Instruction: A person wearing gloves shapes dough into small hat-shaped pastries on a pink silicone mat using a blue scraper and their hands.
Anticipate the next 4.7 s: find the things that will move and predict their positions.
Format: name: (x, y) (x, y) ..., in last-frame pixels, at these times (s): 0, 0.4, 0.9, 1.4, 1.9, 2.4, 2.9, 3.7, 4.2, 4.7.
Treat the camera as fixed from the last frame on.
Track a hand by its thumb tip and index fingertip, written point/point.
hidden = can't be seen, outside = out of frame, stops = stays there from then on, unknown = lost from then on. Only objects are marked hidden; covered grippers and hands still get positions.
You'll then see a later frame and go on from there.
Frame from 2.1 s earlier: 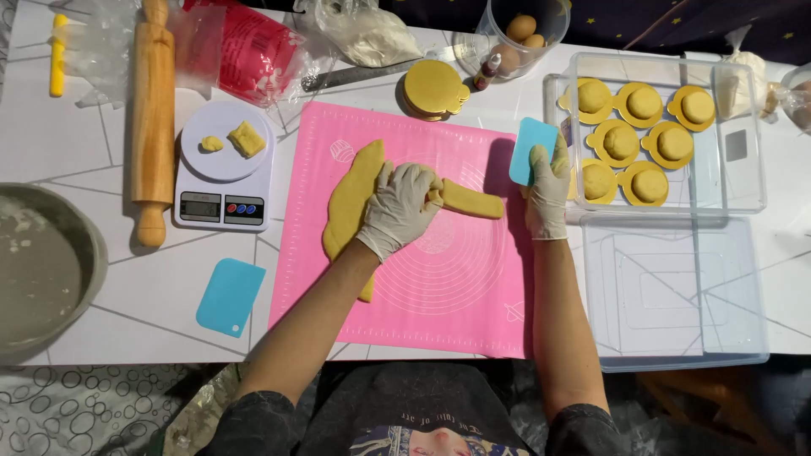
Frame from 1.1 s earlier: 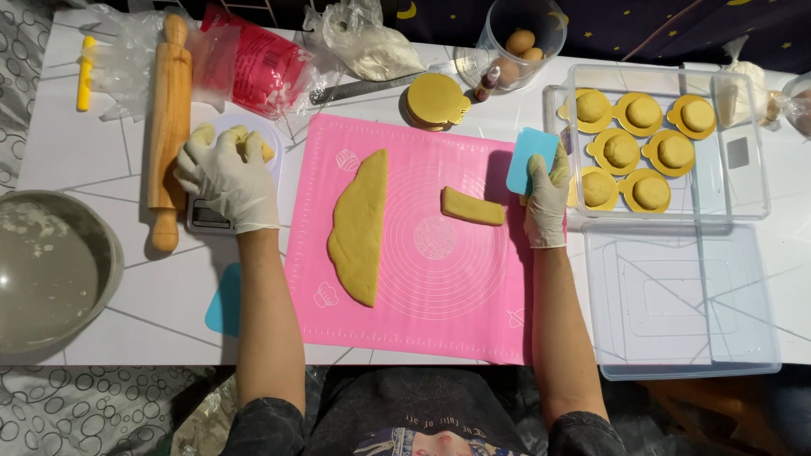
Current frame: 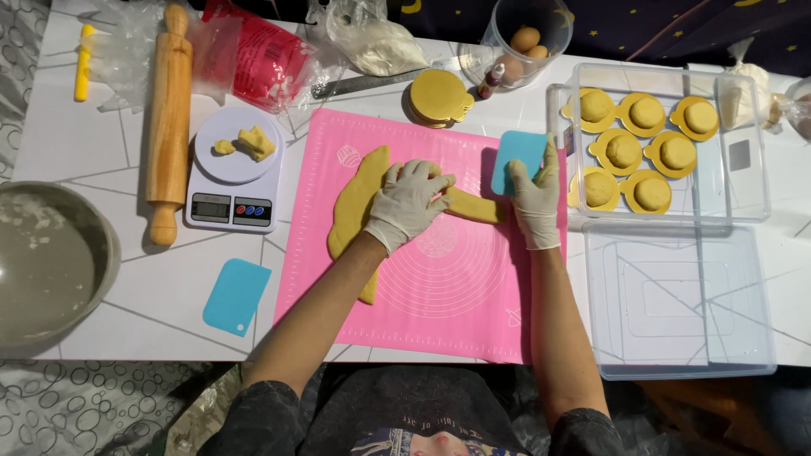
blue plastic dough scraper: (518, 161) (470, 200) (464, 206) (464, 152) (535, 153) (529, 157) (529, 157) (530, 159) (519, 165) (476, 210)
left hand: (452, 201)/(451, 183) (454, 203)/(444, 184) (454, 201)/(445, 187) (444, 198)/(444, 185) (448, 206)/(443, 193) (236, 127)/(230, 115) (337, 127)/(336, 102) (462, 209)/(463, 185) (456, 201)/(453, 186) (460, 201)/(454, 189)
right hand: (513, 160)/(545, 135) (463, 208)/(492, 163) (461, 215)/(488, 168) (457, 160)/(488, 120) (533, 149)/(559, 134) (530, 149)/(558, 134) (529, 149)/(557, 133) (529, 153)/(556, 136) (515, 165)/(548, 141) (470, 218)/(500, 176)

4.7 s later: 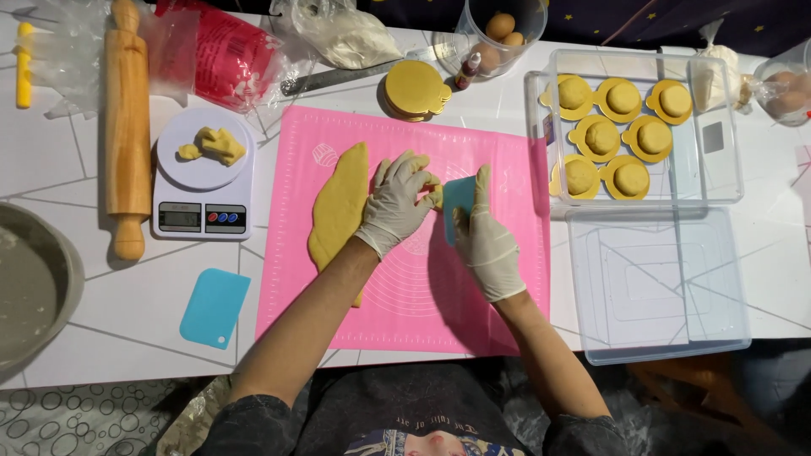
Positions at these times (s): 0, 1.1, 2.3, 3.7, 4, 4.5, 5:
blue plastic dough scraper: (457, 205) (504, 155) (507, 155) (457, 204) (453, 166) (502, 147) (505, 151)
left hand: (442, 196)/(435, 184) (435, 212)/(430, 201) (369, 162)/(385, 150) (393, 177)/(392, 156) (395, 178)/(393, 155) (419, 211)/(449, 189) (430, 204)/(417, 196)
right hand: (452, 214)/(481, 170) (506, 154)/(530, 134) (509, 148)/(530, 132) (460, 217)/(478, 164) (452, 174)/(471, 131) (502, 144)/(525, 122) (504, 148)/(525, 127)

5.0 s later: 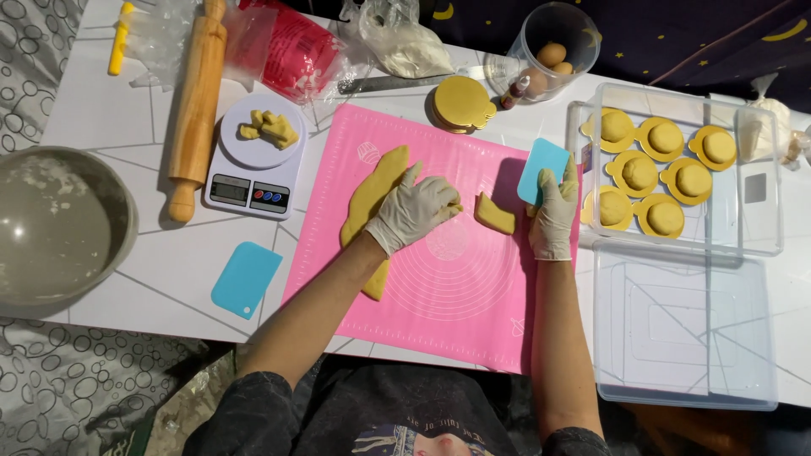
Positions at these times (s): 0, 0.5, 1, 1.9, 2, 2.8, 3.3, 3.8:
small oblong dough piece: hidden hidden hidden hidden hidden (415, 164) (447, 203) (482, 187)
left hand: (461, 212)/(450, 202) (292, 100)/(281, 104) (378, 138)/(374, 137) (448, 208)/(446, 172) (435, 189)/(435, 160) (426, 168)/(421, 173) (448, 217)/(443, 209) (467, 200)/(476, 192)

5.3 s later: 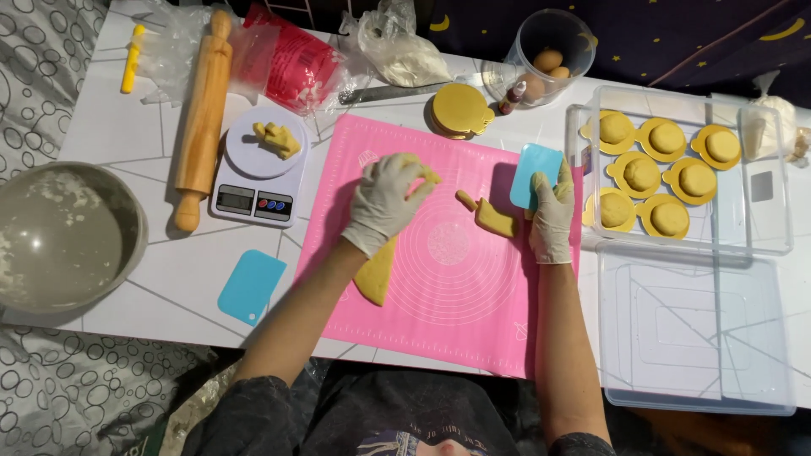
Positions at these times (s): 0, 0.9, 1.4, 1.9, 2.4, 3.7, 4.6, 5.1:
lump of yellow dough pieces: (276, 139) (276, 139) (276, 139) (276, 139) (284, 130) (459, 195) (471, 194) (470, 199)
small rounded dough piece: (430, 176) (441, 196) (448, 206) (448, 206) (448, 206) hidden hidden hidden
left hand: (432, 184)/(426, 177) (438, 199)/(436, 180) (439, 200)/(439, 180) (374, 143)/(372, 125) (317, 142)/(298, 119) (460, 186)/(465, 163) (473, 203)/(469, 180) (463, 191)/(467, 184)
right hand: (534, 170)/(555, 151) (534, 172)/(554, 152) (535, 171)/(553, 151) (530, 178)/(552, 155) (530, 183)/(574, 164) (462, 209)/(475, 182) (474, 200)/(480, 184) (489, 203)/(482, 209)

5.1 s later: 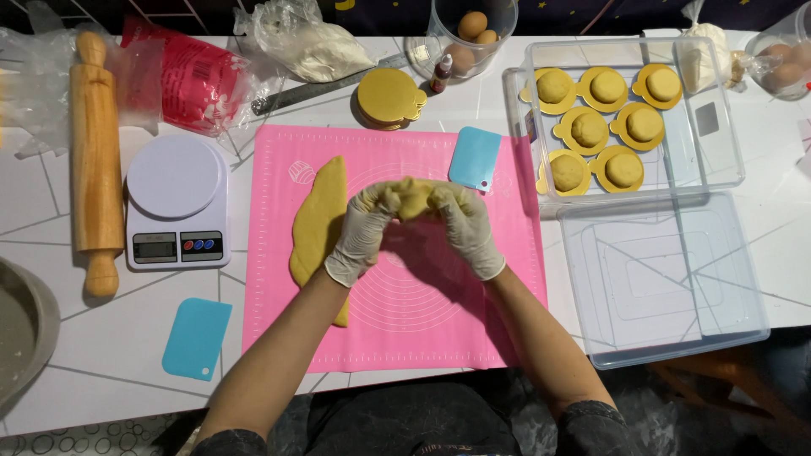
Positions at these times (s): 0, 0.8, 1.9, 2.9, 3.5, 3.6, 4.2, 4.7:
lump of yellow dough pieces: (413, 198) (400, 180) (404, 189) (415, 197) (416, 206) (414, 208) (405, 201) (416, 195)
left hand: (403, 191)/(406, 182) (386, 186)/(388, 174) (397, 186)/(396, 179) (419, 202)/(415, 194) (415, 201)/(414, 196) (413, 202)/(410, 193) (408, 203)/(391, 171) (407, 203)/(399, 175)
right hand: (434, 197)/(429, 204) (414, 189)/(416, 163) (413, 209)/(443, 158) (419, 207)/(422, 182) (419, 193)/(416, 193) (422, 184)/(423, 174) (397, 226)/(404, 196) (428, 208)/(414, 215)

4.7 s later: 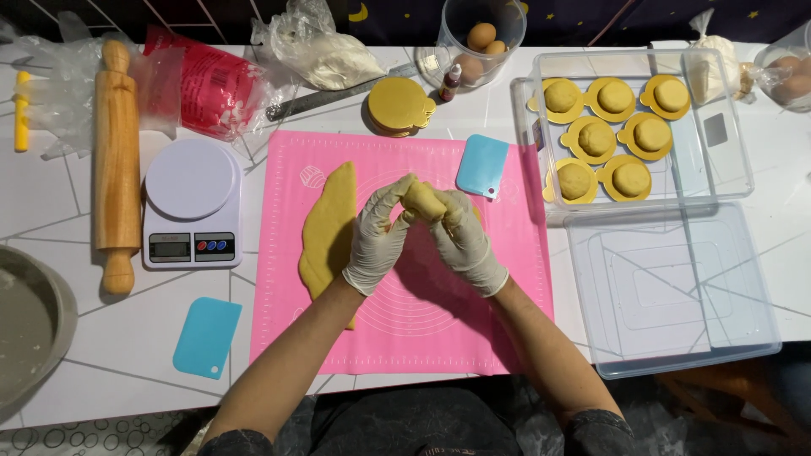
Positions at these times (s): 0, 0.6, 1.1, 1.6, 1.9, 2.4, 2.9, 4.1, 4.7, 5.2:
lump of yellow dough pieces: (423, 200) (425, 203) (431, 212) (431, 217) (424, 208) (423, 209) (425, 203) (434, 212) (428, 213) (432, 204)
left hand: (415, 208)/(407, 180) (422, 206)/(420, 196) (431, 221)/(428, 209) (439, 224)/(425, 185) (430, 223)/(394, 168) (415, 211)/(414, 188) (416, 223)/(422, 185) (434, 224)/(437, 212) (428, 218)/(421, 207) (424, 220)/(420, 181)
right hand: (435, 213)/(421, 220) (424, 212)/(434, 179) (449, 188)/(435, 188) (442, 196)/(442, 221) (412, 230)/(414, 198) (416, 218)/(417, 213) (432, 210)/(431, 209) (442, 188)/(431, 182) (412, 230)/(415, 201) (413, 213)/(416, 212)

